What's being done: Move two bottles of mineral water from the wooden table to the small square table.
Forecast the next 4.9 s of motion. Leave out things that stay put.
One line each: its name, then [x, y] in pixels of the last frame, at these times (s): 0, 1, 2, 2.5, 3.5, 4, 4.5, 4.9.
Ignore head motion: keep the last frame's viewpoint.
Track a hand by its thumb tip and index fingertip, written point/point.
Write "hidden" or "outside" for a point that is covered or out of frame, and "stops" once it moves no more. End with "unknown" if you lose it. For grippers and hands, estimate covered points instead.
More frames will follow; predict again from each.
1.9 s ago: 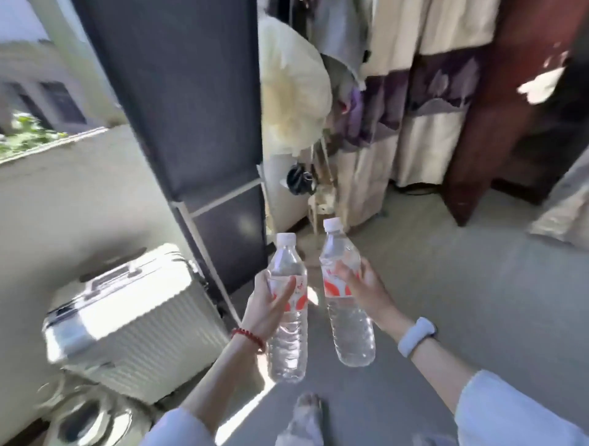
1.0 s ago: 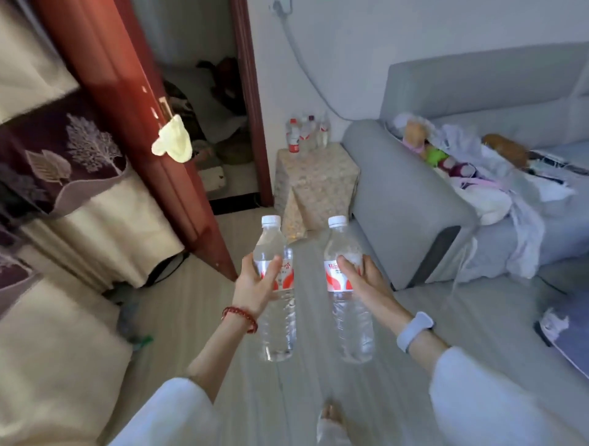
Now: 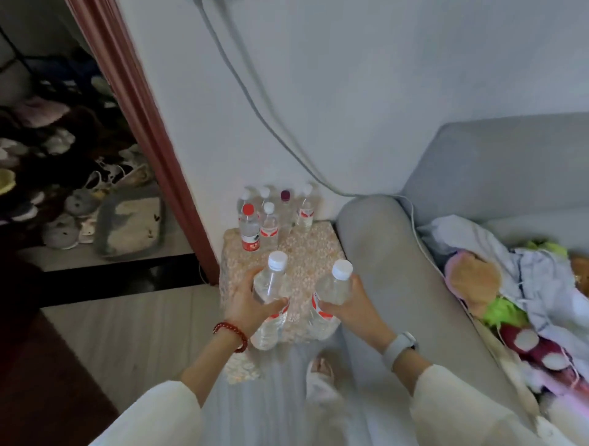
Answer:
clear water bottle with white cap and red-white label: [270, 302] [296, 213] [296, 208] [295, 209] [296, 213] [296, 213] hidden hidden
clear water bottle with white cap and red-white label: [329, 300] [315, 205] [311, 199] [311, 201] [311, 203] [301, 209] hidden hidden
left hand: [289, 297]/[267, 263] [300, 221]/[289, 205] [290, 219]/[290, 199] [292, 216]/[286, 202] [290, 210]/[288, 191] [137, 300]/[113, 288] unknown
right hand: [315, 300]/[335, 272] [310, 217]/[317, 207] [303, 211]/[314, 204] [303, 215]/[313, 208] [310, 212]/[317, 199] [181, 271]/[175, 273] unknown

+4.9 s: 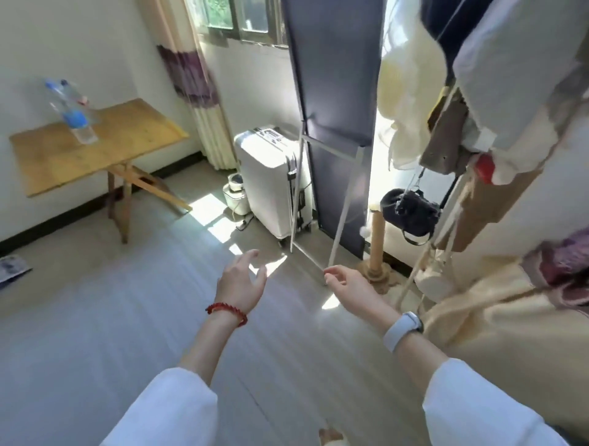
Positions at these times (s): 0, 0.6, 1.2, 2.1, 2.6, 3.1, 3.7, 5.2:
clear water bottle with white cap and red-white label: hidden hidden hidden [62, 97] [63, 97] [63, 40] [148, 76] hidden
clear water bottle with white cap and red-white label: [84, 106] [84, 106] [84, 106] [77, 97] [84, 100] [94, 48] [149, 81] hidden
left hand: [263, 266]/[258, 251] [72, 150]/[69, 146] [5, 80]/[1, 77] [67, 97]/[58, 93] [70, 98]/[63, 93] [75, 42]/[68, 31] [162, 79]/[170, 69] unknown
right hand: [324, 274]/[319, 273] [130, 145]/[129, 150] [83, 79]/[81, 83] [71, 95]/[80, 86] [77, 95]/[87, 91] [89, 42]/[101, 34] [135, 53]/[153, 49] unknown

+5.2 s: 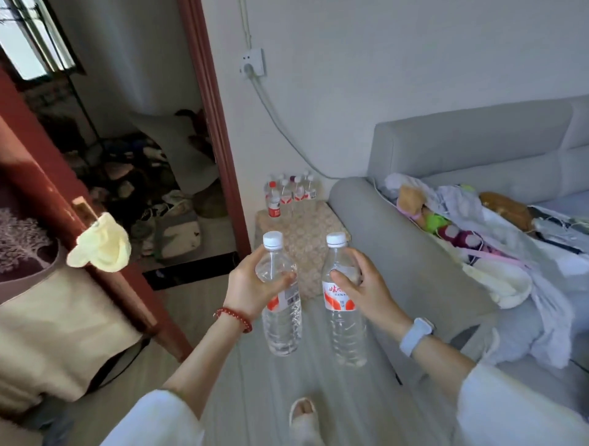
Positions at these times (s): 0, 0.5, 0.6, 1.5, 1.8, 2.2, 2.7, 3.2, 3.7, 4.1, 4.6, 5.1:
clear water bottle with white cap and red-white label: [279, 296] [292, 182] [293, 182] [280, 200] [277, 196] [277, 196] [276, 198] [278, 193] hidden hidden hidden hidden
clear water bottle with white cap and red-white label: [343, 301] [326, 179] [324, 178] [292, 193] [289, 192] [289, 193] [289, 194] [289, 194] hidden hidden hidden hidden
left hand: [295, 277]/[284, 249] [301, 175]/[289, 163] [300, 176]/[288, 166] [284, 207]/[277, 198] [280, 201]/[276, 195] [279, 201]/[276, 193] [279, 203]/[272, 198] [272, 199]/[263, 197] [215, 254]/[201, 258] outside unknown
right hand: [330, 274]/[337, 254] [319, 170]/[323, 161] [315, 171]/[319, 162] [290, 201]/[289, 193] [288, 199]/[286, 192] [287, 200]/[288, 191] [285, 198]/[290, 193] [291, 202]/[292, 203] [231, 235]/[227, 241] outside unknown

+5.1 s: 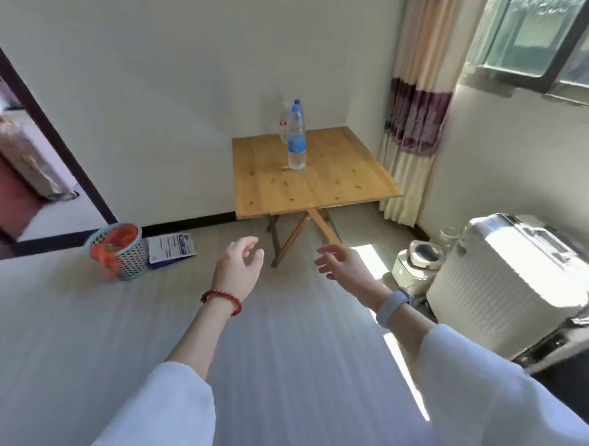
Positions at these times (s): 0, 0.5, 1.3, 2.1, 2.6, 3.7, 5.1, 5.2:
clear water bottle with white cap and red-white label: [284, 124] [284, 124] [284, 124] [286, 119] [325, 46] outside hidden hidden
small water bottle with blue cap and blue label: [298, 108] [298, 108] [298, 108] [301, 116] [351, 57] hidden hidden hidden
left hand: [259, 248]/[258, 238] [257, 114]/[256, 111] [280, 105]/[274, 101] [290, 113]/[283, 104] [329, 39]/[324, 27] unknown
right hand: [324, 250]/[313, 249] [316, 122]/[310, 122] [298, 104]/[306, 100] [298, 110]/[305, 108] [350, 49]/[359, 43] unknown

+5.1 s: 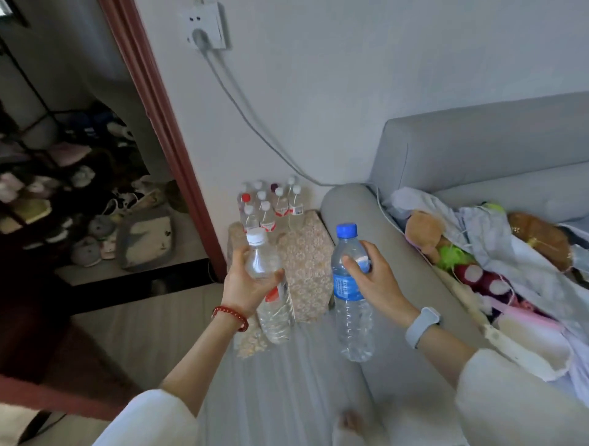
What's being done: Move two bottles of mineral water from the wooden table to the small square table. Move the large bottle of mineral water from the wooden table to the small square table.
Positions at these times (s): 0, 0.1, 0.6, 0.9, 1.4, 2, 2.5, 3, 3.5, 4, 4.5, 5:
clear water bottle with white cap and red-white label: [268, 288] [274, 259] [287, 214] [291, 215] [286, 209] [284, 209] [285, 209] [285, 209] [285, 209] hidden hidden hidden
small water bottle with blue cap and blue label: [352, 292] [339, 261] [309, 213] [305, 212] [299, 210] [297, 211] [297, 211] [300, 213] [300, 213] hidden hidden hidden
left hand: [282, 271]/[255, 246] [287, 248]/[265, 225] [298, 218]/[283, 206] [297, 219]/[287, 208] [286, 217]/[285, 207] [282, 215]/[280, 203] [281, 217]/[278, 200] [280, 210]/[276, 193] [148, 296]/[134, 288] unknown
right hand: [342, 260]/[346, 248] [330, 235]/[337, 223] [304, 211]/[309, 199] [298, 210]/[302, 200] [292, 203]/[299, 198] [290, 204]/[295, 200] [293, 207]/[299, 198] [295, 205]/[292, 193] [185, 270]/[175, 273] unknown

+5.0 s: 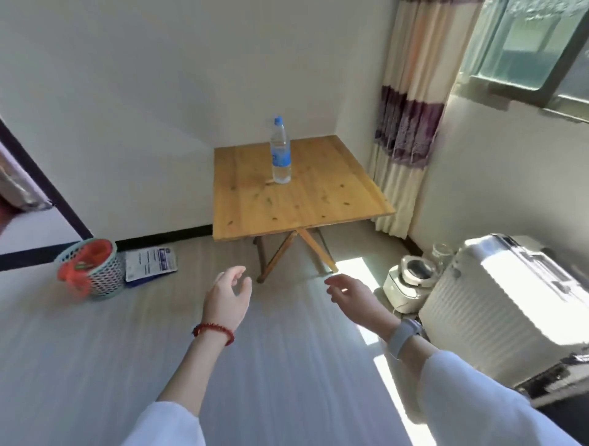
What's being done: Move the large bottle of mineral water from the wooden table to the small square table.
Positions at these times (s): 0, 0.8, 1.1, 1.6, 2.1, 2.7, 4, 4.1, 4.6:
large water bottle with blue cap, handle and label: [281, 153] [281, 153] [281, 153] [285, 160] [331, 213] outside hidden hidden hidden
left hand: [249, 282]/[249, 273] [262, 156]/[259, 155] [277, 145]/[271, 145] [284, 145]/[287, 155] [342, 194]/[336, 208] outside unknown
right hand: [335, 292]/[325, 288] [294, 159]/[300, 155] [283, 163]/[293, 153] [287, 157]/[287, 156] [339, 199]/[337, 209] outside unknown

